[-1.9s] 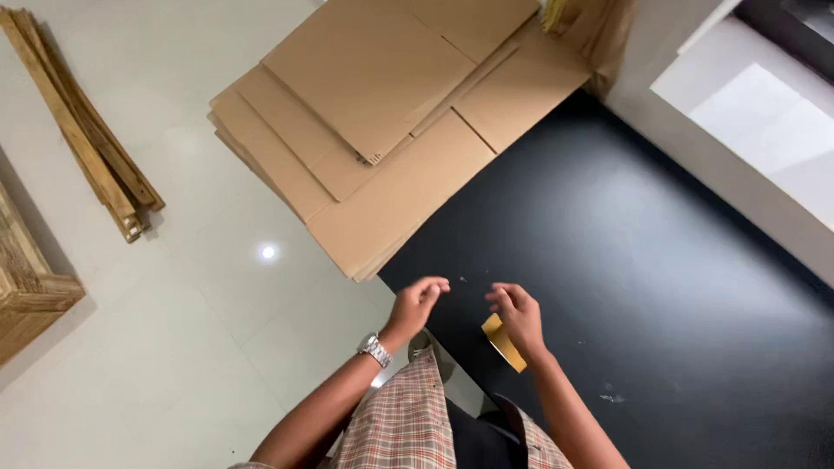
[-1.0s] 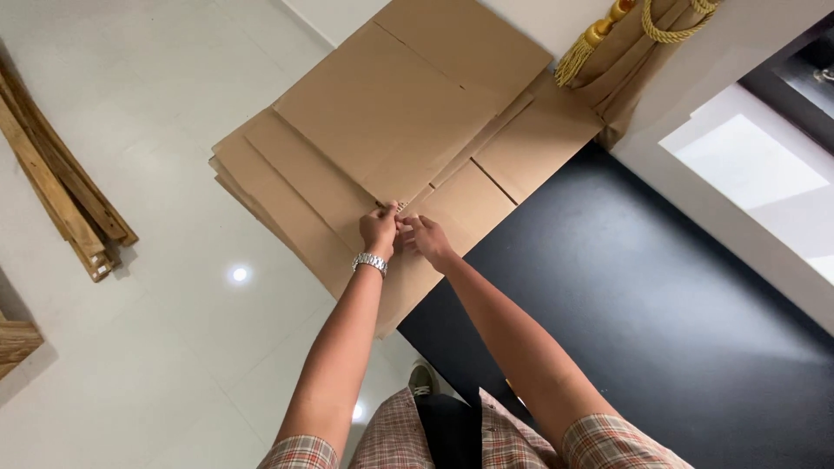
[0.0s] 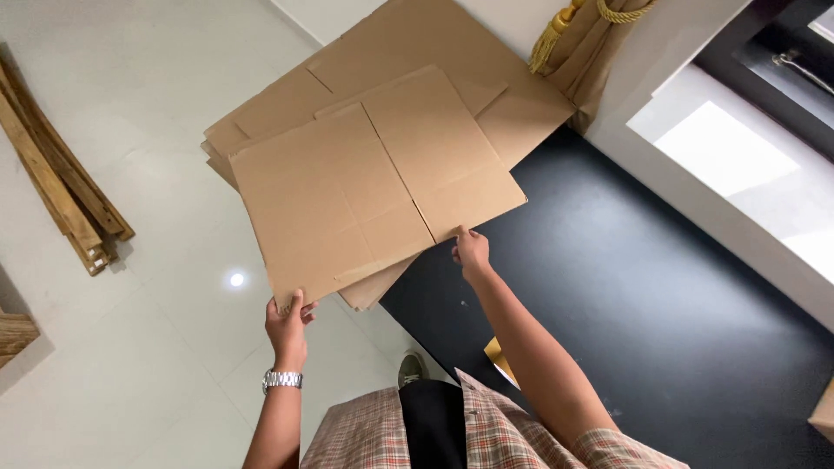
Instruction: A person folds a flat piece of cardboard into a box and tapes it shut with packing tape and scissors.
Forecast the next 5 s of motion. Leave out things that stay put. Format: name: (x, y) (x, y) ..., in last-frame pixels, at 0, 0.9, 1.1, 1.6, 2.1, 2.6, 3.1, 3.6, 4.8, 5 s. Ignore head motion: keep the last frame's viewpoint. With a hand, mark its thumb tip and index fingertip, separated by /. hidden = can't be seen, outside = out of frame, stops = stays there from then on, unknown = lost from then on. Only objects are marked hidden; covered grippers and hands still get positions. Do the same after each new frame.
brown cardboard box: (375, 186) (581, 322) (587, 327) (586, 298) (650, 327) (671, 293) (704, 316) (738, 313) (697, 291) (691, 276)
left hand: (300, 290)/(286, 292) (424, 310)/(421, 300) (427, 310)/(413, 288) (499, 338)/(494, 339) (546, 340)/(556, 371) (561, 290)/(570, 250) (529, 295)/(500, 267) (532, 275)/(525, 294) (536, 332)/(539, 331) (496, 286)/(496, 289)
right hand: (457, 229)/(455, 235) (632, 416)/(629, 411) (633, 401)/(642, 404) (592, 395)/(573, 402) (631, 368)/(624, 362) (681, 316)/(699, 310) (703, 362)/(711, 377) (799, 365)/(779, 401) outside (812, 404)/(821, 422)

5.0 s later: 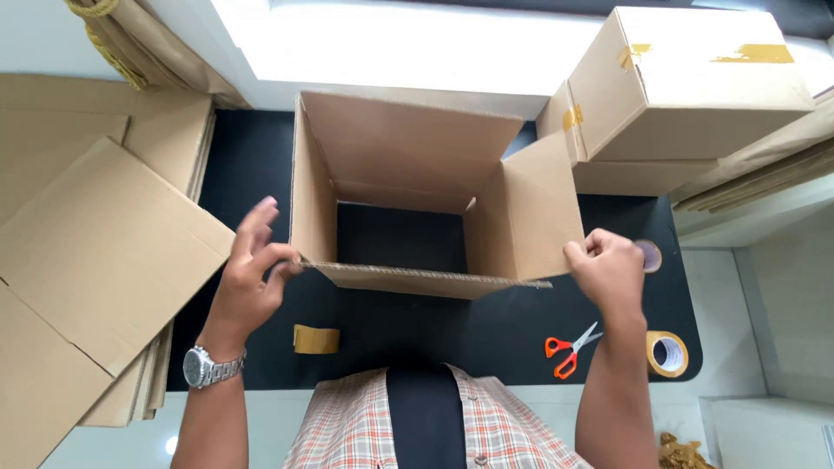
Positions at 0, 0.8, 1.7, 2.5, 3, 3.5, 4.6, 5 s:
brown cardboard box: (424, 198) (435, 211) (420, 212) (412, 215) (413, 215) (417, 219) (401, 221) (412, 221)
left hand: (298, 260)/(300, 262) (291, 258)/(311, 201) (280, 244)/(299, 210) (321, 250)/(320, 216) (306, 303)/(332, 273) (324, 259)/(318, 228) (372, 258)/(369, 232) (316, 220)/(305, 179)
right hand: (573, 250)/(580, 261) (557, 226)/(571, 203) (551, 223)/(540, 206) (497, 242)/(525, 200) (499, 241)/(526, 215) (540, 214)/(545, 200) (445, 203)/(479, 177) (496, 203)/(507, 200)

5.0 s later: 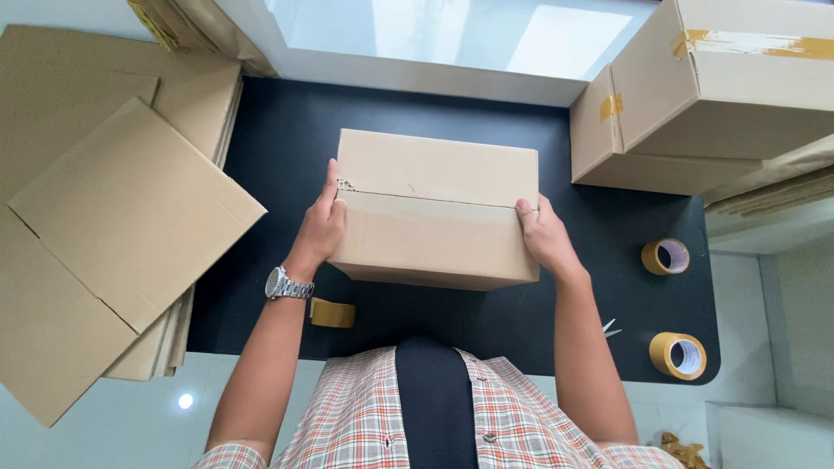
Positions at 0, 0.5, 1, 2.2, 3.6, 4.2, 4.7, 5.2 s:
roll of brown packing tape: (332, 313) (332, 313) (332, 313) (332, 313) (375, 221) (411, 175) (479, 185) (493, 191)
left hand: (340, 200)/(331, 158) (350, 184)/(348, 170) (384, 210)/(380, 174) (431, 284)/(421, 221) (405, 248)/(375, 223) (451, 189)/(387, 141) (430, 223)/(426, 191) (458, 167)/(470, 159)
right hand: (522, 196)/(534, 193) (541, 202)/(546, 185) (479, 206)/(491, 180) (435, 168)/(451, 143) (444, 224)/(421, 197) (415, 235)/(453, 165) (450, 204)/(492, 152) (481, 190)/(483, 159)

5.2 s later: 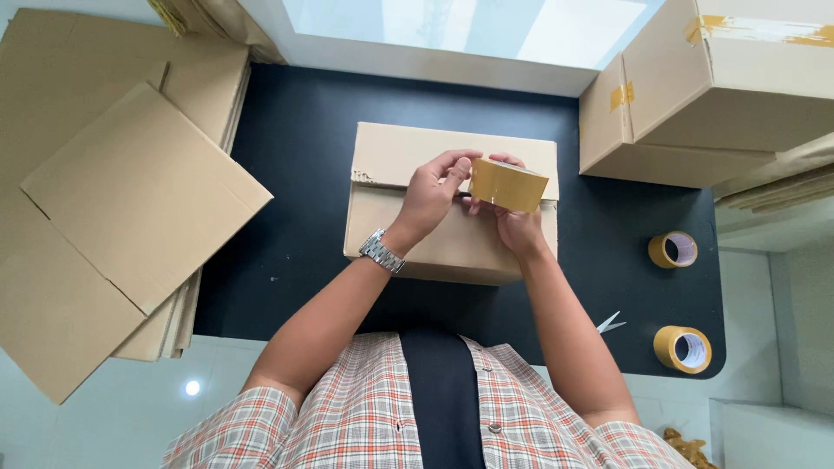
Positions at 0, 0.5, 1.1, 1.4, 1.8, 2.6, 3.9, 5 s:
roll of brown packing tape: (508, 185) (495, 189) (461, 171) (440, 173) (440, 169) (427, 177) (404, 171) (483, 181)
left hand: (471, 161)/(483, 153) (463, 164)/(464, 164) (399, 158)/(401, 154) (380, 149)/(384, 146) (374, 150)/(378, 144) (348, 165)/(349, 148) (354, 201)/(339, 176) (383, 131)/(366, 119)
right hand: (493, 184)/(496, 153) (483, 191)/(491, 158) (476, 179)/(474, 168) (458, 183)/(469, 165) (461, 179)/(466, 162) (450, 181)/(453, 173) (424, 176)/(419, 136) (506, 196)/(506, 165)

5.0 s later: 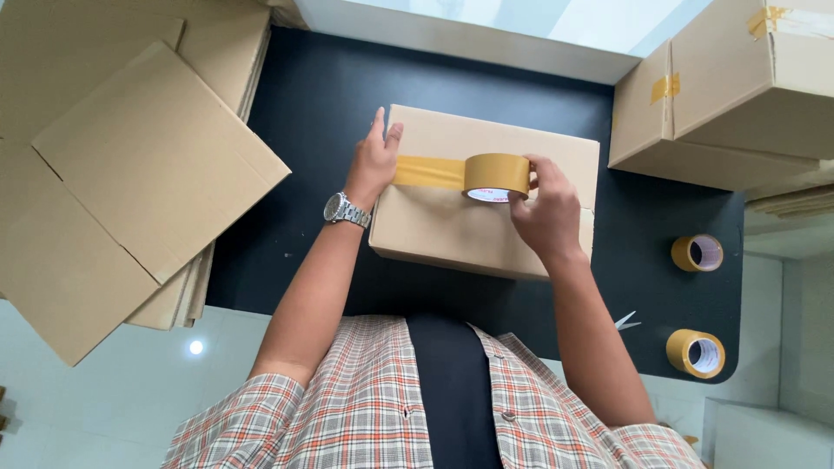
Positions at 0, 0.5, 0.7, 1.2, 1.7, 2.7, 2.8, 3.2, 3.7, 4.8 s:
brown cardboard box: (485, 191) (485, 191) (485, 191) (485, 191) (485, 191) (485, 191) (485, 191) (485, 191) (485, 191) (390, 212)
roll of brown packing tape: (496, 177) (488, 181) (496, 183) (573, 194) (588, 199) (633, 211) (629, 212) (624, 220) stops
left hand: (397, 122)/(382, 110) (401, 132)/(383, 106) (444, 147)/(449, 109) (446, 143)/(450, 106) (449, 140)/(444, 106) (473, 153)/(472, 117) (473, 154)/(472, 117) (474, 150)/(473, 113) (555, 185)/(545, 137) (358, 171)/(287, 137)
right hand: (519, 193)/(521, 161) (493, 198)/(516, 173) (504, 202)/(524, 174) (592, 193)/(609, 177) (601, 201)/(599, 171) (654, 211)/(643, 186) (643, 212)/(638, 187) (614, 236)/(687, 225) (563, 240)/(636, 244) (475, 250)/(493, 268)

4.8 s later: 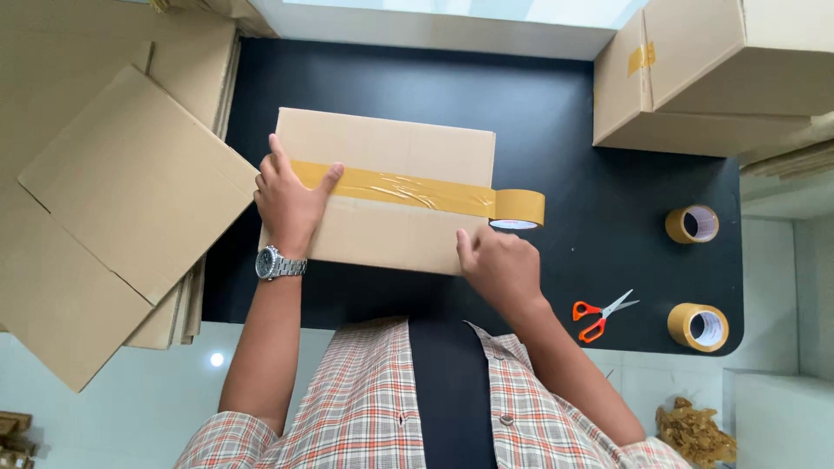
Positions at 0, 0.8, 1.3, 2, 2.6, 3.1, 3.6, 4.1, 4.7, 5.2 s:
brown cardboard box: (378, 193) (382, 191) (353, 263) stops
roll of brown packing tape: (517, 208) (517, 208) (532, 202) (516, 209) (498, 214) (498, 214) (466, 220) (492, 212) (487, 214) (517, 128)
orange-handled scissors: (603, 314) (603, 314) (603, 314) (603, 314) (626, 298) (624, 286) (540, 283) (508, 313) (480, 290) (538, 283)
left hand: (343, 168)/(272, 138) (341, 166)/(270, 138) (513, 193)/(526, 169) (488, 208)/(493, 210) (479, 203)/(477, 219) (487, 184)/(492, 178) (471, 207)/(470, 202) (498, 197)/(496, 193) (491, 202)/(490, 198) (492, 130)/(500, 121)
right hand: (463, 237)/(482, 255) (527, 226)/(540, 193) (528, 211)/(520, 219) (520, 229)/(517, 229) (601, 293)/(612, 305) (602, 291)/(633, 297) (534, 295)/(537, 288) (512, 291)/(486, 318) (467, 278)/(471, 299) (546, 292)/(558, 284)

